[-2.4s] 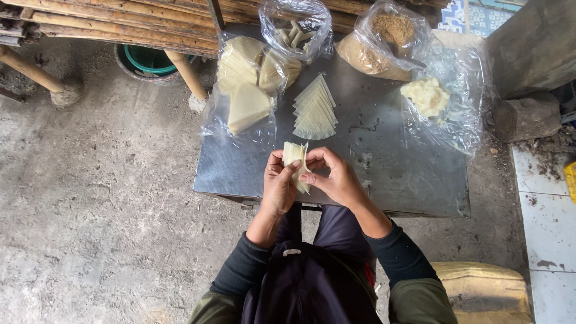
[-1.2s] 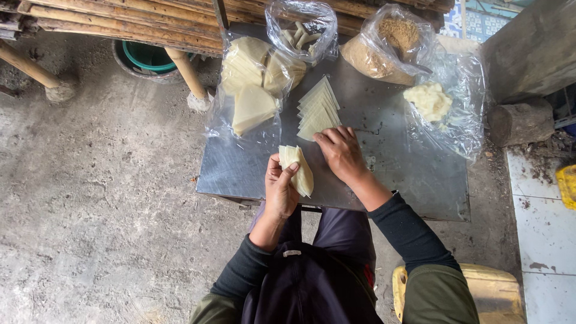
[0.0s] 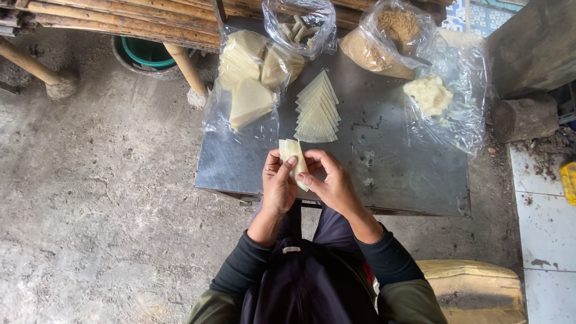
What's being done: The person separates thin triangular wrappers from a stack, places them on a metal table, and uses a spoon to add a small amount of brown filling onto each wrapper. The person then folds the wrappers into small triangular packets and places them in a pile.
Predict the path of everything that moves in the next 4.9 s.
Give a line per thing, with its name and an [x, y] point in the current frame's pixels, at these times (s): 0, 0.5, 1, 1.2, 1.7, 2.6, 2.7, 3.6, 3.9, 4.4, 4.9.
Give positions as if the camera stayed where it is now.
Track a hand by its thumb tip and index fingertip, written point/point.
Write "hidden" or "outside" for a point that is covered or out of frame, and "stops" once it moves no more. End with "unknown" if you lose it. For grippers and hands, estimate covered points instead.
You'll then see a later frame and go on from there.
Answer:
stack of thin triangular wrappers: [293, 160] [298, 164] [303, 166] [306, 169] [305, 170] [304, 170] [301, 168] stops
thin triangular wrapper: hidden [315, 162] [315, 169] [318, 170] [314, 168] [323, 173] [328, 158] [315, 129] [315, 128] [314, 129] [314, 134]
left hand: [291, 158]/[287, 153] [298, 160]/[292, 154] [310, 165]/[301, 158] [309, 165]/[301, 159] [307, 164]/[297, 158] [309, 167]/[300, 156] [302, 164]/[294, 154] [292, 161]/[284, 153] [293, 163]/[286, 154] [292, 162]/[286, 154] [296, 162]/[291, 156]
right hand: [299, 175]/[305, 157] [317, 164]/[314, 160] [317, 163]/[317, 164] [319, 162]/[320, 163] [320, 176]/[318, 171] [320, 167]/[319, 164] [329, 153]/[328, 153] [315, 143]/[309, 137] [314, 141]/[312, 135] [307, 145]/[311, 138] [303, 177]/[308, 155]

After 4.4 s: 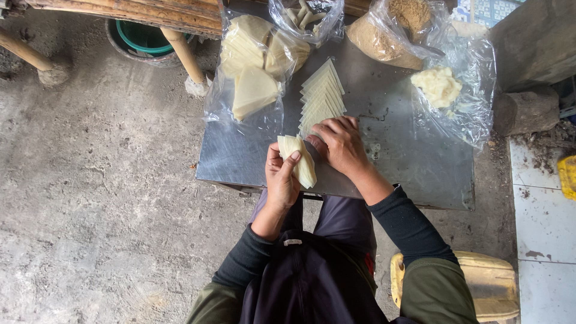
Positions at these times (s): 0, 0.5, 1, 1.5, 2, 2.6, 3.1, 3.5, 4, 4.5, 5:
thin triangular wrapper: hidden hidden [339, 127] [320, 125] [319, 127] [321, 131] [321, 131] [321, 131] hidden hidden hidden
thin triangular wrapper: hidden hidden hidden hidden hidden hidden [312, 158] [347, 115] [319, 131] stops
left hand: [295, 153]/[288, 145] [299, 153]/[294, 147] [289, 155]/[285, 151] [289, 158]/[284, 154] [290, 157]/[286, 154] [296, 159]/[293, 151] [299, 158]/[296, 154] [282, 156]/[286, 155] stops
right hand: [310, 136]/[315, 129] [306, 169]/[312, 147] [354, 124]/[352, 121] [317, 141]/[314, 135] [321, 138]/[313, 129] [305, 167]/[310, 152] [317, 159]/[314, 157] [356, 120]/[353, 114] [321, 147]/[315, 140] [317, 153]/[313, 144] [315, 155]/[314, 148]

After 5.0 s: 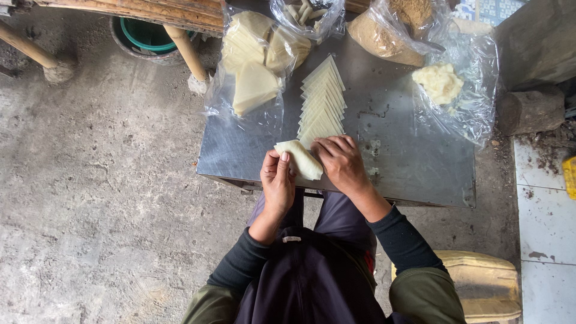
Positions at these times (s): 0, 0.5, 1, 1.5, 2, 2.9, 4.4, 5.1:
stack of thin triangular wrappers: [301, 157] [300, 152] [300, 155] [305, 161] [305, 163] [304, 164] [291, 170] [292, 180]
thin triangular wrapper: hidden hidden hidden [318, 149] [337, 110] [321, 136] [320, 142] hidden
thin triangular wrapper: hidden hidden hidden hidden hidden hidden [352, 123] [318, 148]
left hand: [283, 155]/[287, 154] [287, 155]/[294, 149] [301, 159]/[301, 156] [302, 156]/[299, 154] [293, 157]/[292, 155] [292, 158]/[291, 156] [285, 168]/[282, 167] [285, 179]/[281, 178]
right hand: [316, 153]/[315, 145] [309, 162]/[313, 148] [309, 163]/[313, 151] [323, 149]/[319, 141] [339, 115]/[339, 112] [312, 158]/[314, 143] [360, 128]/[360, 123] [316, 165]/[313, 157]

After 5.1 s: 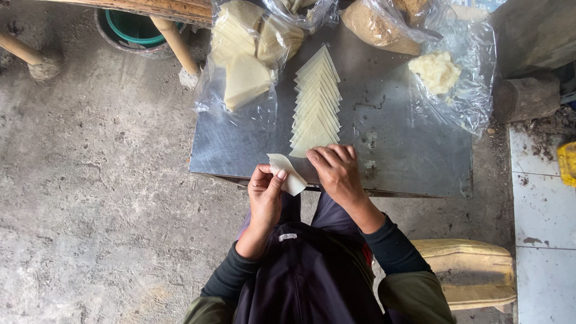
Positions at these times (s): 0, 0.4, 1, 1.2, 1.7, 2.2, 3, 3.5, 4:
stack of thin triangular wrappers: [288, 174] [288, 174] [295, 170] [313, 175] [336, 155] [310, 146] [310, 148] [320, 153] [320, 153]
left hand: [281, 173]/[277, 172] [281, 174]/[278, 173] [286, 172]/[287, 170] [294, 175]/[305, 171] [286, 176]/[301, 174] [273, 172]/[286, 173] [291, 167]/[292, 165] [305, 145]/[295, 118] [306, 144]/[293, 116]
right hand: [312, 158]/[309, 151] [311, 160]/[307, 151] [317, 165]/[317, 150] [307, 190]/[314, 164] [349, 151]/[345, 152] [318, 155]/[316, 147] [312, 167]/[309, 157] [404, 136]/[397, 118] [442, 113]/[430, 85]

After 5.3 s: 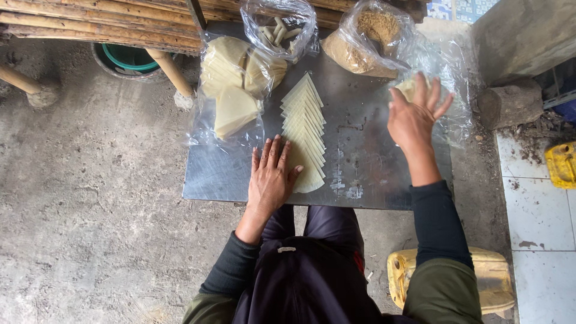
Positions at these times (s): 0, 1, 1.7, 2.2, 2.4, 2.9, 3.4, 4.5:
right hand: [394, 107]/[395, 96] [417, 139]/[413, 116] [422, 137]/[418, 111] [426, 133]/[411, 118] [414, 130]/[412, 123] [405, 132]/[415, 119] [403, 130]/[405, 113] [400, 129]/[411, 125]

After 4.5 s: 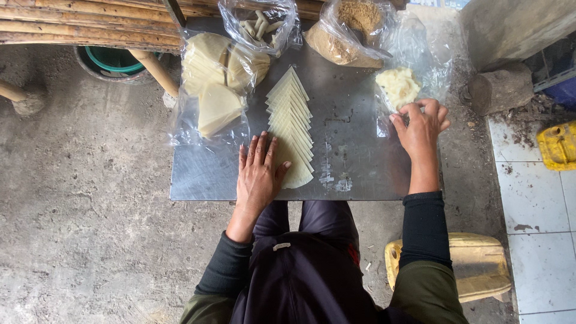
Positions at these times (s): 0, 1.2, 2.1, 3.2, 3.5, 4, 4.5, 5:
clear plastic with white paste: [398, 86] [401, 92] [397, 90] [393, 97] [387, 102] [388, 108] [382, 111] [382, 110]
left hand: [288, 162]/[273, 137] [289, 162]/[273, 136] [288, 162]/[273, 138] [409, 70]/[418, 54] [441, 52]/[403, 58] [442, 57]/[392, 80] [441, 66]/[391, 84] [439, 62]/[388, 85]
right hand: [390, 118]/[401, 114] [395, 123]/[416, 115] [396, 120]/[402, 118] [401, 129]/[384, 119] [400, 133]/[386, 132] [414, 146]/[404, 134] [400, 150]/[381, 136] [400, 144]/[387, 132]

